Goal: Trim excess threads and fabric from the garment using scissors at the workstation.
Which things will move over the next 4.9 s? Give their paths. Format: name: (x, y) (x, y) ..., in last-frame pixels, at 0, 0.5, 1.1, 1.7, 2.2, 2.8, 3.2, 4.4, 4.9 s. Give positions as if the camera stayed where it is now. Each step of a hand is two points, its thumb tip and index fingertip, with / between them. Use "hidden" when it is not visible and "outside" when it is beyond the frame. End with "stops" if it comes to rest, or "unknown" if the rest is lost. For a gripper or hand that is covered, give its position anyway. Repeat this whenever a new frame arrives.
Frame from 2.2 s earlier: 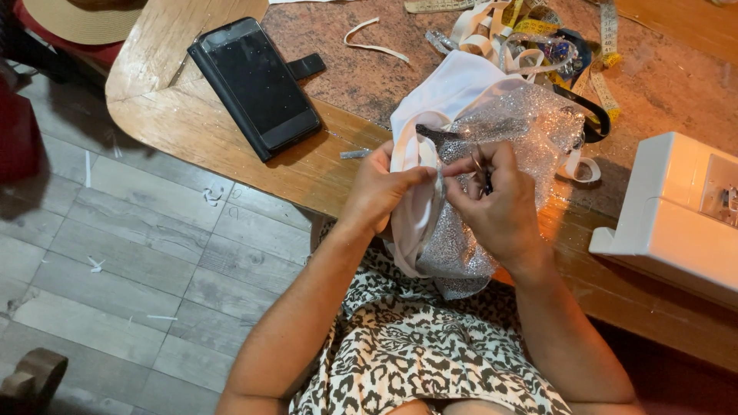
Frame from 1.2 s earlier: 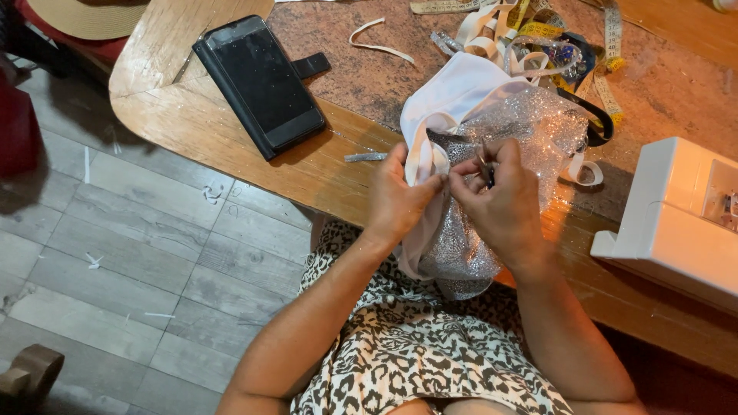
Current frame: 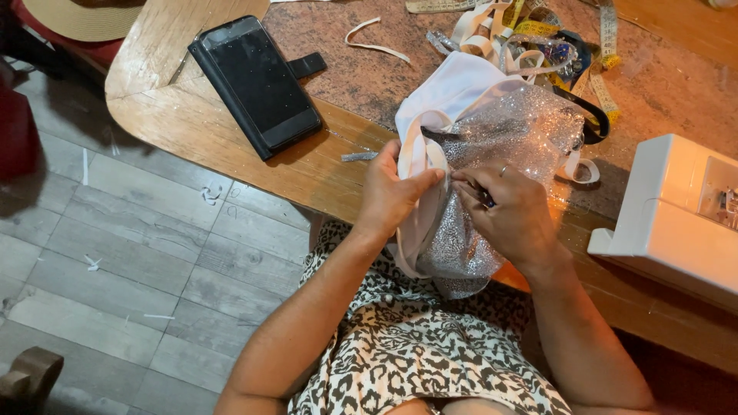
white and silver glittery garment: (473, 150) (473, 149) (471, 149) (469, 150) (469, 149) (461, 146) (465, 149) (485, 118) (479, 117)
blue-handled thread snips: (484, 196) (483, 197) (483, 190) (498, 187) (482, 192) (465, 203) hidden (502, 152) (499, 150)
left hand: (448, 176)/(427, 150) (443, 167)/(422, 143) (445, 171)/(421, 148) (440, 170)/(418, 146) (439, 169)/(421, 147) (416, 147)/(392, 135) (423, 151)/(400, 137) (450, 142)/(439, 111) (450, 141)/(436, 110)
right hand: (456, 181)/(456, 173) (458, 189)/(444, 191) (452, 181)/(460, 171) (450, 183)/(448, 159) (465, 190)/(456, 179) (453, 210)/(450, 200) (431, 213)/(456, 176) (466, 142)/(473, 135) (463, 143)/(474, 136)

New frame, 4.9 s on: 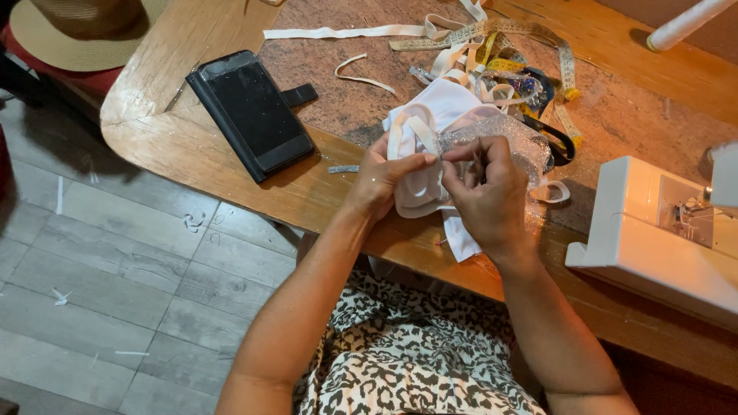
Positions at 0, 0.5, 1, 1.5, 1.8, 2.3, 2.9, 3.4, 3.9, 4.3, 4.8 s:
blue-handled thread snips: (481, 169) (479, 168) (499, 163) (477, 171) (498, 169) (481, 180) (480, 177) (494, 210) (479, 173) (465, 168) (480, 154)
right hand: (448, 163)/(458, 158) (448, 159)/(465, 156) (455, 161)/(478, 147) (439, 158)/(446, 154) (471, 161)/(465, 165) (444, 168)/(449, 164) (456, 170)/(460, 171) (460, 225)/(458, 220) (438, 162)/(450, 155) (444, 160)/(454, 160) (455, 153)/(452, 157)

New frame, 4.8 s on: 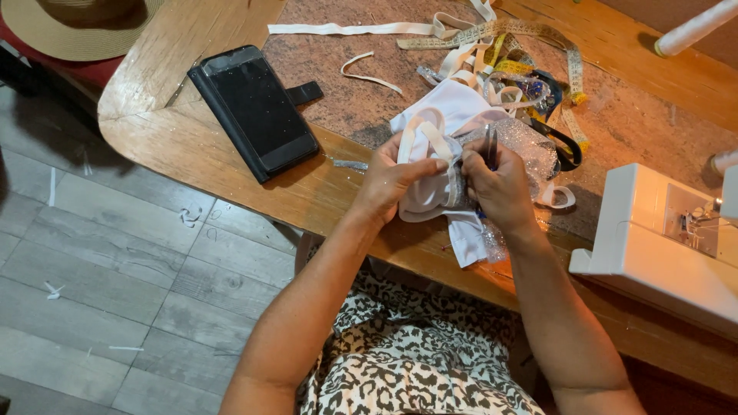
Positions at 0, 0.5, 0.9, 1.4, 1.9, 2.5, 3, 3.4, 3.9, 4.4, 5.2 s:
white and silver glittery garment: (468, 145) (467, 144) (468, 144) (469, 146) (455, 146) (473, 162) (476, 165) (490, 170) (484, 161) (478, 153) (475, 153)
blue-handled thread snips: (490, 159) (483, 173) (485, 166) (490, 174) (464, 175) (526, 198) (537, 230) (549, 265) (538, 247) (471, 177) (485, 175)
left hand: (449, 170)/(435, 137) (451, 173)/(435, 139) (452, 172)/(437, 143) (451, 159)/(442, 153) (437, 156)/(428, 157) (439, 157)/(434, 154) (446, 168)/(438, 159) (457, 194)/(449, 179) (453, 186)/(439, 173) (430, 172)/(424, 166) (436, 174)/(431, 169)
right hand: (464, 157)/(461, 161) (453, 163)/(454, 146) (457, 163)/(464, 156) (464, 170)/(462, 173) (449, 183)/(463, 181) (506, 199)/(496, 199) (503, 233)/(495, 220) (522, 248)/(510, 242) (509, 228)/(499, 226) (448, 175)/(446, 155) (456, 181)/(449, 173)

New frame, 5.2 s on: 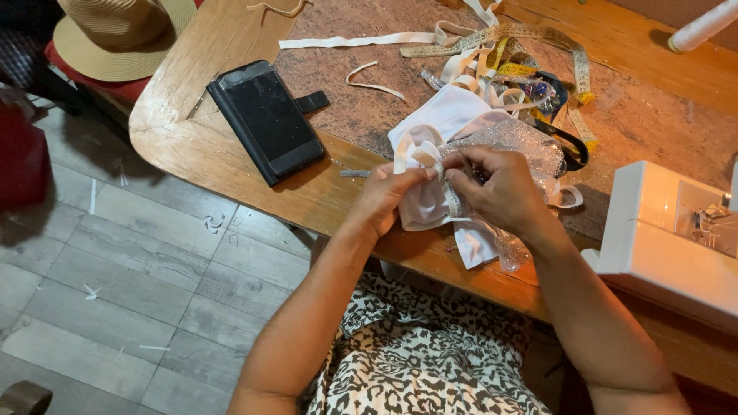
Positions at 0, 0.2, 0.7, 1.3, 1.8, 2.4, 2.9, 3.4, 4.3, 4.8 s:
blue-handled thread snips: (477, 173) (474, 171) (481, 179) (468, 194) (458, 178) (481, 184) (511, 205) (491, 205) (507, 198) (483, 186)
left hand: (433, 174)/(429, 170) (437, 173)/(431, 171) (436, 174)/(434, 169) (437, 177)/(430, 169) (429, 164)/(426, 160) (427, 157)/(427, 167) (450, 179)/(437, 168) (443, 167)/(430, 168) (433, 175)/(426, 171) (444, 185)/(433, 173)
right hand: (450, 179)/(443, 172) (444, 174)/(447, 167) (454, 180)/(457, 176) (456, 201)/(453, 188) (442, 178)/(437, 178) (463, 186)/(456, 187) (465, 213)/(484, 195) (449, 202)/(463, 197) (465, 189)/(480, 178) (458, 185)/(475, 176)

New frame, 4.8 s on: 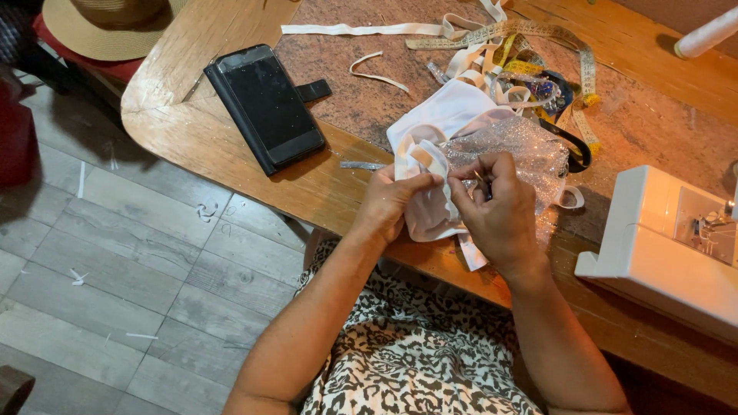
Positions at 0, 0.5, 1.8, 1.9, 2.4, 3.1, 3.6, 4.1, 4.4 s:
blue-handled thread snips: (484, 187) (498, 193) (493, 204) (493, 209) (487, 209) (487, 197) (487, 191) (496, 176) (504, 191)
left hand: (444, 184)/(433, 171) (447, 184)/(435, 169) (453, 178)/(442, 175) (451, 176)/(441, 174) (418, 159)/(416, 163) (443, 190)/(430, 175) (452, 191)/(436, 177) (455, 182)/(441, 161) (464, 190)/(448, 173)
right hand: (458, 184)/(476, 176) (469, 190)/(485, 177) (469, 198)/(467, 195) (470, 196)/(463, 198) (473, 204)/(471, 202) (445, 195)/(453, 189) (451, 178)/(458, 183) (469, 175)/(465, 175) (480, 174)/(471, 175)

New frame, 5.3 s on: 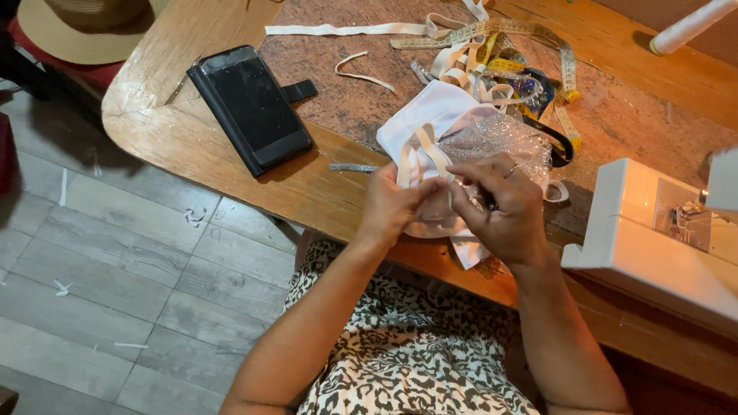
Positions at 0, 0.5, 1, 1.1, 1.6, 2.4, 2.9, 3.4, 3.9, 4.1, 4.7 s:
blue-handled thread snips: (488, 198) (482, 189) (495, 186) (510, 187) hidden hidden (545, 237) stops
left hand: (448, 180)/(434, 172) (443, 178)/(428, 173) (441, 171)/(432, 170) (444, 169)/(432, 169) (450, 171)/(434, 167) (442, 174)/(437, 170) (431, 165)/(420, 157) (425, 161)/(416, 161) (434, 169)/(420, 176) (432, 168)/(420, 171) (438, 174)/(429, 176)
right hand: (450, 181)/(452, 168) (453, 178)/(457, 173) (470, 193)/(466, 194) (480, 192)/(482, 195) (479, 196)/(488, 172) (462, 190)/(462, 191) (439, 172)/(433, 177) (484, 215)/(478, 210) (437, 204)/(454, 182) (438, 208)/(451, 182) (445, 209)/(461, 186)

